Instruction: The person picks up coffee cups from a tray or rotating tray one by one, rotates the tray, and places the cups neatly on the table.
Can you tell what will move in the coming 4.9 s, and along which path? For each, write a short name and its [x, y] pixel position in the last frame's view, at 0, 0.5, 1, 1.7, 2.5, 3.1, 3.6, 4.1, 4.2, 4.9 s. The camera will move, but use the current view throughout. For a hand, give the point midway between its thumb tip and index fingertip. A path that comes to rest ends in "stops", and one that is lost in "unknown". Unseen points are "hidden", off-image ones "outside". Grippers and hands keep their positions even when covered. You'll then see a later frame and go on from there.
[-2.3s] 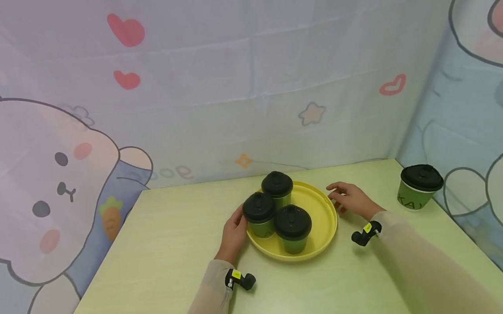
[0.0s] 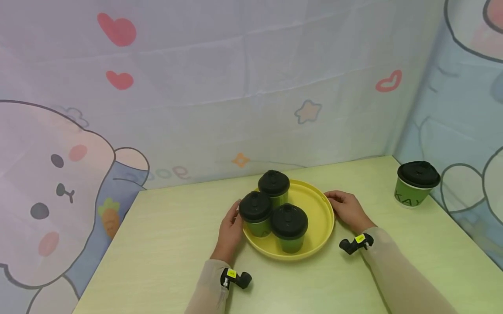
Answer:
green coffee cup with black lid: [289, 228] [289, 228] [289, 228] [289, 228] [286, 228] [284, 228] [283, 228] [282, 228] stops
left hand: [240, 202] [230, 189] [263, 223] [274, 249] [269, 249] [266, 247] [280, 250] [279, 251] [279, 251] [273, 251]

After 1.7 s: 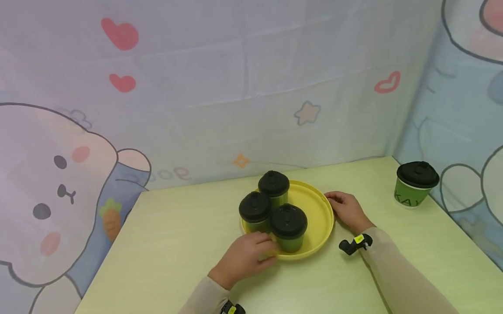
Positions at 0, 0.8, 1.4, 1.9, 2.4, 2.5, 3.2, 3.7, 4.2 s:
green coffee cup with black lid: [289, 228] [286, 228] [284, 228] [283, 228] [282, 228] [282, 228] [279, 228] [274, 227] [272, 226]
green coffee cup with black lid: [256, 213] [255, 212] [254, 209] [254, 210] [254, 209] [254, 209] [252, 207] [254, 202] [254, 200]
left hand: [274, 248] [269, 248] [266, 246] [279, 250] [279, 251] [278, 251] [273, 250] [265, 248] [263, 248]

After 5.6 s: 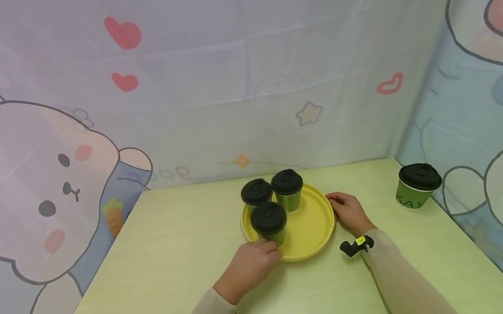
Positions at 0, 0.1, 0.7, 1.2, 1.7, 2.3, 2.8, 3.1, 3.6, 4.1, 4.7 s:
green coffee cup with black lid: [288, 190] [287, 190] [290, 190] [290, 190] [290, 190] [293, 191] [295, 192] stops
green coffee cup with black lid: [270, 224] [269, 224] [265, 222] [266, 222] [266, 222] [262, 218] [261, 216] [261, 216] [260, 217] [259, 215] [257, 212]
green coffee cup with black lid: [257, 196] [257, 196] [258, 193] [258, 193] [258, 193] [261, 190] [262, 188] [263, 187] [262, 188] [264, 187] [267, 186]
left hand: [272, 249] [271, 249] [267, 248] [287, 248] [287, 251] [279, 252] [274, 251] [284, 248] [294, 251] [288, 252] [279, 251]

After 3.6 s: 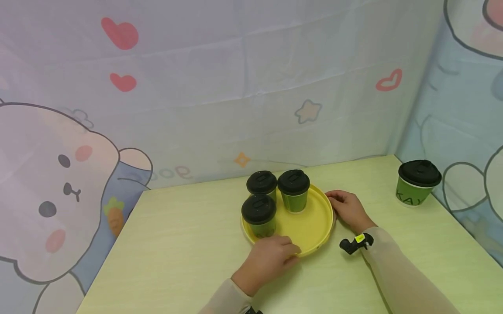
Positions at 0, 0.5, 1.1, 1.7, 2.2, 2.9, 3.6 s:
left hand: [293, 250] [288, 250] [279, 249] [227, 206] [239, 205] stops
right hand: [320, 194] [320, 193] [320, 193] [319, 194] [320, 193] [318, 192] [282, 171]

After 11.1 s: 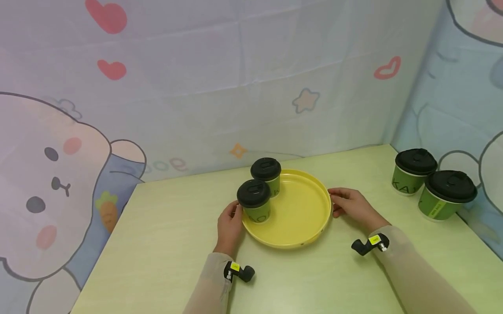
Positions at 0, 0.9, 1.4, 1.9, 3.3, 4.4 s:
left hand: [240, 199] [240, 199] [229, 188] [256, 173] [310, 230] [302, 233]

